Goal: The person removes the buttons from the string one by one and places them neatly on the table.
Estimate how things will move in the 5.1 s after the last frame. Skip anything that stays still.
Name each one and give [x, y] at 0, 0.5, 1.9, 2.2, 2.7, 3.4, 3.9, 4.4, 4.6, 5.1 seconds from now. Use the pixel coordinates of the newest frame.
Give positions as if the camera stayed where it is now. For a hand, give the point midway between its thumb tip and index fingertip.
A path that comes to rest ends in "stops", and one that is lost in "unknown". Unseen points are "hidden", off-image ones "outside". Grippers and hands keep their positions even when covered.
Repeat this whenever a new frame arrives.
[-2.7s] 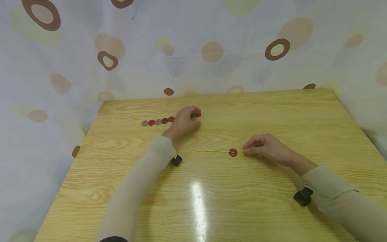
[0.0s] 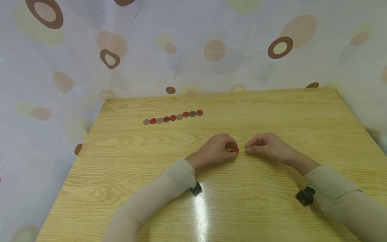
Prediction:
red button: [236, 150] [234, 147] [230, 146] [229, 146] [225, 146] [221, 146] [218, 145] [216, 145] [214, 145] [211, 144]
yellow string: [242, 151] [228, 148] [224, 143] [223, 143] [228, 147] [225, 147] [223, 147] [220, 147] [218, 146] [216, 146]
left hand: [239, 151] [239, 147] [234, 146] [233, 146] [230, 145] [225, 145] [223, 145] [220, 144] [219, 144] [216, 144]

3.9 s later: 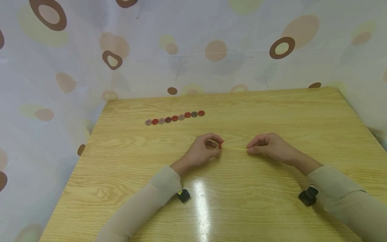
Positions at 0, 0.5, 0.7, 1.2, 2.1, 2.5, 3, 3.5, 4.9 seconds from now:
red button: [220, 146] [217, 145] [216, 145] [213, 145] [208, 144] [205, 143] [202, 143] [200, 142] [193, 143]
yellow string: [224, 148] [222, 147] [220, 147] [218, 147] [215, 146] stops
left hand: [225, 145] [222, 145] [221, 145] [218, 144] [213, 144] [211, 143] [208, 142] [206, 141] [198, 143]

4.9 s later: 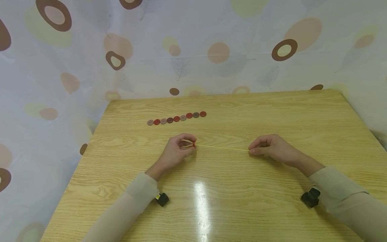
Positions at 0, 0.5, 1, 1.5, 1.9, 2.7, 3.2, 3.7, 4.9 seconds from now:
red button: [194, 144] [190, 144] [188, 143] [185, 144] [184, 144] [198, 127] [209, 116] stops
left hand: [200, 143] [197, 143] [194, 143] [192, 143] [190, 143] [205, 128] [215, 115] [216, 113] [207, 122]

